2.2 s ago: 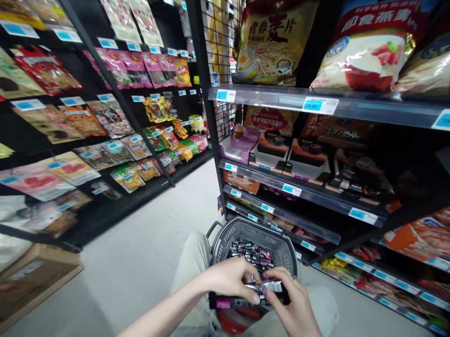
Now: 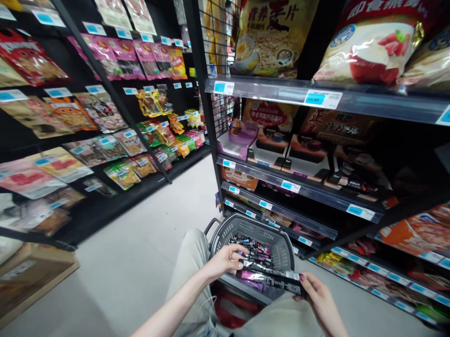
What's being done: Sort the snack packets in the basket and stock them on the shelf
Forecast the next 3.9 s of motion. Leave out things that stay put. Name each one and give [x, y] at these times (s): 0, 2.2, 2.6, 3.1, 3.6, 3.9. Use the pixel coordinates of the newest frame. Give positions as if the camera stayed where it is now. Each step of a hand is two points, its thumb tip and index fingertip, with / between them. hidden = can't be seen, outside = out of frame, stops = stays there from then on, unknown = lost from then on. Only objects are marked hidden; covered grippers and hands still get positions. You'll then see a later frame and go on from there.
bunch of black stick packets with orange labels: hidden [385, 184] [263, 263] [251, 261] [248, 273] [251, 266]
left hand: [243, 268]/[248, 254] [211, 258]/[203, 245] [253, 241]/[254, 228] [249, 244]/[244, 224] [237, 255]/[242, 233] [237, 248]/[236, 231]
right hand: [299, 277]/[296, 284] [375, 186]/[378, 181] [279, 261]/[271, 263] [256, 279]/[256, 263] [266, 294]/[264, 269] [269, 300]/[267, 277]

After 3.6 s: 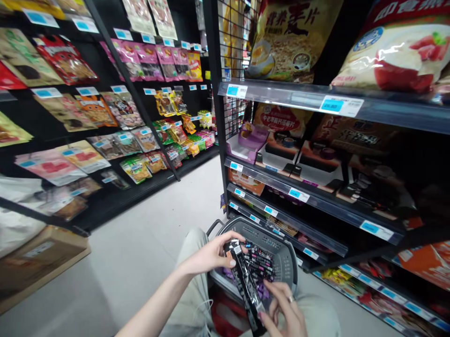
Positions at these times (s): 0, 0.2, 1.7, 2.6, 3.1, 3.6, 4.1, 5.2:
bunch of black stick packets with orange labels: [247, 286] [251, 278] [261, 297] [259, 291] [255, 289] [257, 276] [253, 290] [239, 268]
left hand: [237, 265]/[244, 241] [238, 256]/[238, 237] [235, 276]/[241, 268] [241, 282]/[244, 279] [249, 293]/[252, 280] [242, 274]/[241, 272] [243, 291]/[248, 266] [241, 230]/[241, 237]
right hand: [265, 311]/[264, 283] [268, 318]/[268, 292] unknown

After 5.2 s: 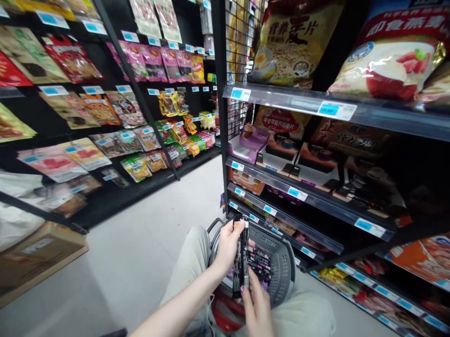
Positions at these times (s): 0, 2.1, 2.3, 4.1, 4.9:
bunch of black stick packets with orange labels: [241, 257] [271, 265] [270, 267] hidden hidden
left hand: [245, 222]/[244, 229] [258, 272]/[259, 275] [251, 266]/[254, 265] [222, 261]/[224, 257] unknown
right hand: [245, 290]/[246, 268] [291, 263]/[288, 254] [299, 267]/[294, 260] [333, 237]/[330, 235] [382, 188]/[381, 187]

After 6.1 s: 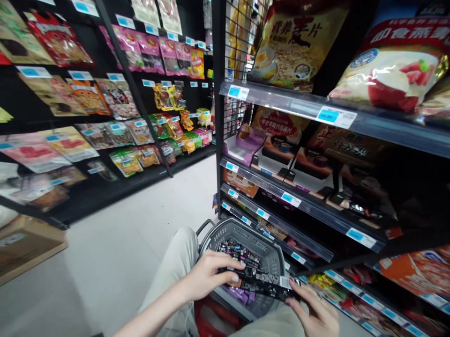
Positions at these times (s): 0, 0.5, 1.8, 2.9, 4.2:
bunch of black stick packets with orange labels: [257, 282] [258, 284] [261, 293] [255, 317] [261, 302]
left hand: [238, 276]/[244, 270] [237, 268]/[241, 268] [232, 269]/[242, 270] outside/[253, 306] outside/[251, 326]
right hand: [290, 299]/[291, 284] [287, 296]/[282, 286] [301, 298]/[293, 293] [268, 270]/[271, 264] [283, 270]/[283, 275]

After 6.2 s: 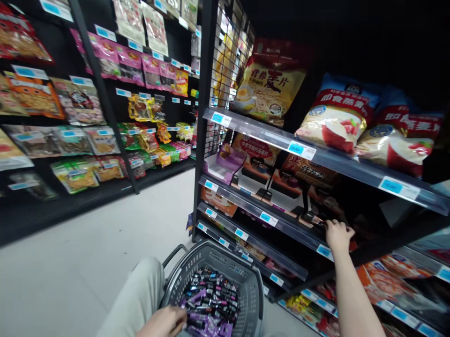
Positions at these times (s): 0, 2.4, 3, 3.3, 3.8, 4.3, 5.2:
left hand: [185, 321]/[183, 332] outside outside/[199, 333] outside/[205, 333] outside/[207, 334] [203, 322]/[209, 307] [192, 328]/[200, 291]
right hand: [327, 226]/[326, 226] outside/[231, 330] [255, 334]/[256, 312] outside outside/[244, 336] outside outside

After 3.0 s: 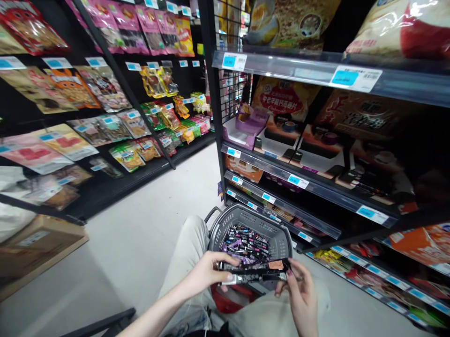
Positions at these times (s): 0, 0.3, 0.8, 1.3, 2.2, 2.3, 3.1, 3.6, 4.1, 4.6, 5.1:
bunch of black stick packets with orange labels: [252, 271] [253, 275] [255, 276] [261, 280] [261, 277] [257, 277] [247, 306] [242, 244] stops
left hand: [234, 279]/[239, 267] [237, 277]/[244, 268] [237, 279]/[245, 269] [241, 261]/[245, 251] [232, 264]/[235, 239] [233, 273]/[240, 249] [233, 294]/[249, 271] [247, 244]/[248, 238] [255, 265]/[249, 240] [257, 265]/[248, 237] [258, 263]/[247, 235]
right hand: [288, 274]/[288, 258] [279, 284]/[275, 276] [283, 281]/[278, 274] [271, 288]/[267, 286] [281, 290]/[276, 288] [277, 288]/[274, 285] [272, 297]/[269, 299] [259, 274]/[263, 259] [264, 283]/[257, 268] [270, 274]/[266, 266] [269, 278]/[264, 266]

